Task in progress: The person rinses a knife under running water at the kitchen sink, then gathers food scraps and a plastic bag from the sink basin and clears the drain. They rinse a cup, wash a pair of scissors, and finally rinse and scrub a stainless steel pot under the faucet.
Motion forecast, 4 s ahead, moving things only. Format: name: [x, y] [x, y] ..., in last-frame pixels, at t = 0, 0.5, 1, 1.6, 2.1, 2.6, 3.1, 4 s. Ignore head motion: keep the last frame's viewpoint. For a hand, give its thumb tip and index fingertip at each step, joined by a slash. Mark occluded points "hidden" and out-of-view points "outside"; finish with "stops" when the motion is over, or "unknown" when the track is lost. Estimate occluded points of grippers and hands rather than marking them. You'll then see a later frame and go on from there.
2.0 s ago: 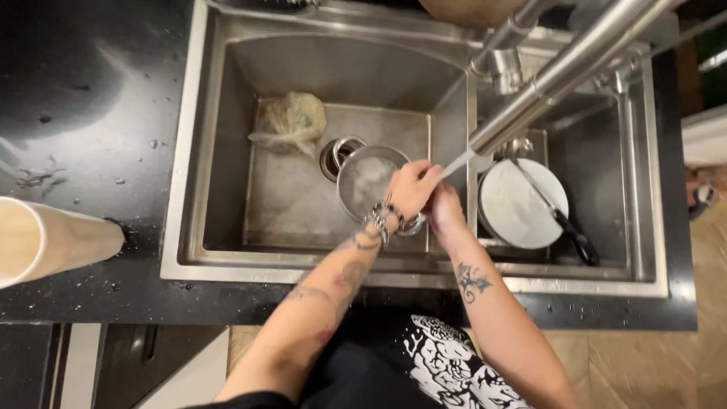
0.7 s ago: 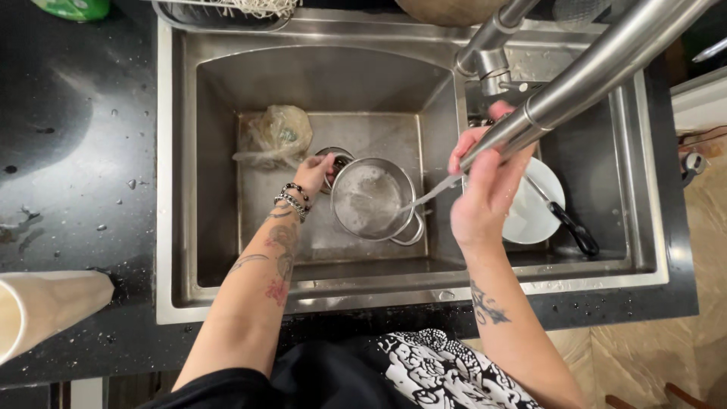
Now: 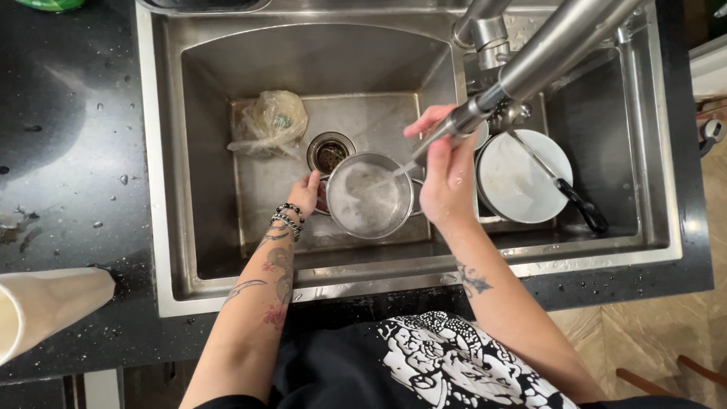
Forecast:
stainless steel two-handled pot: [369, 195] [367, 195] [369, 194] [373, 192] [365, 181] [346, 149] [361, 168] [362, 187]
steel pull-out faucet spray head: [445, 130] [406, 145] [422, 123] [452, 131] [449, 129] [444, 120] [424, 116] [417, 157]
left hand: [321, 163]/[328, 180] [321, 165]/[323, 187] [322, 166]/[323, 191] [339, 172]/[337, 174] [349, 169]/[332, 175] [357, 198]/[366, 194] [362, 221]/[373, 214] [317, 156]/[324, 158]
right hand: [435, 138]/[433, 122] [388, 159]/[393, 136] [400, 132]/[413, 108] [430, 143]/[442, 123] [424, 142]/[436, 130] [419, 130]/[431, 109] [396, 130]/[405, 109] [390, 178]/[389, 162]

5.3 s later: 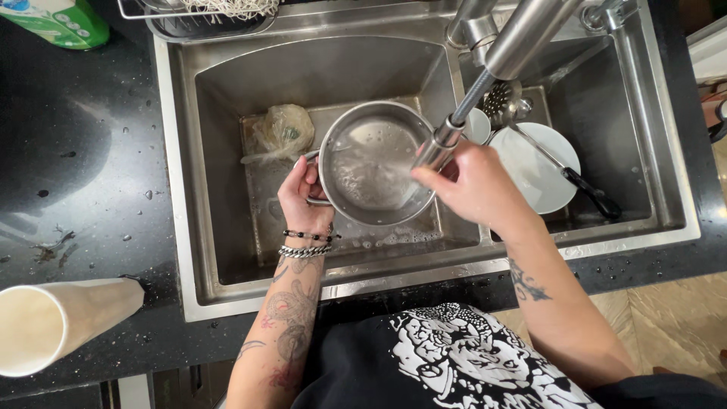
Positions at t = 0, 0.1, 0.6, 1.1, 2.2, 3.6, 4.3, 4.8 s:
stainless steel two-handled pot: [378, 162] [380, 161] [367, 176] [367, 147] [345, 147] [317, 106] [439, 165] [450, 168]
steel pull-out faucet spray head: [437, 150] [443, 134] [383, 128] [409, 148] [391, 124] [465, 112] stops
left hand: [297, 159]/[305, 179] [298, 156]/[306, 173] [314, 151]/[315, 165] [347, 139]/[329, 147] [295, 147]/[276, 151] [338, 161]/[330, 170] [373, 147]/[374, 140] [399, 156]/[389, 155]
right hand: [417, 173]/[424, 160] [425, 152]/[433, 138] [364, 147]/[364, 130] [387, 176]/[390, 161] [355, 147]/[355, 129] [395, 157]/[392, 161] [484, 160]/[498, 146] [474, 169]/[486, 141]

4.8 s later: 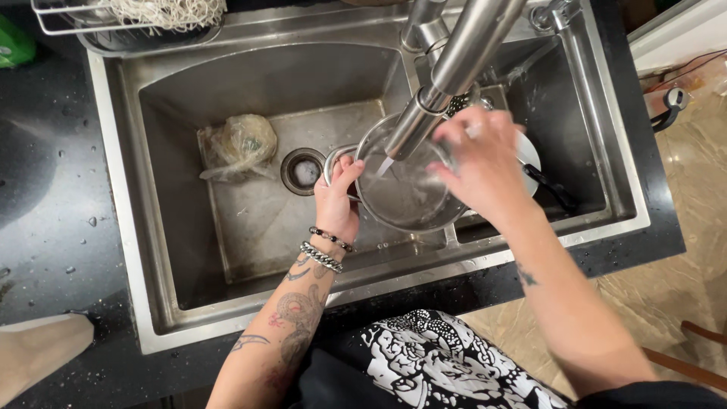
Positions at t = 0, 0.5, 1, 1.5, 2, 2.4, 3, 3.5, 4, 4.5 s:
stainless steel two-handled pot: [411, 174] [415, 172] [413, 171] [407, 174] [413, 172] [416, 177] [414, 173] [396, 176] [259, 134] [296, 166]
left hand: [360, 164]/[350, 164] [357, 167]/[347, 164] [354, 168]/[346, 164] [349, 175]/[343, 170] [356, 172]/[347, 171] [359, 161]/[351, 160] [358, 162]/[346, 172] [359, 161]/[339, 183] [312, 206]/[317, 190] [299, 174]/[285, 198]
right hand: [434, 175]/[443, 146] [398, 207]/[403, 181] [395, 203]/[396, 179] [396, 199]/[388, 184] [404, 180]/[399, 166] [391, 201]/[376, 188] [386, 199]/[375, 183] [389, 200]/[388, 199] [362, 171]/[358, 166] [371, 163]/[351, 165]

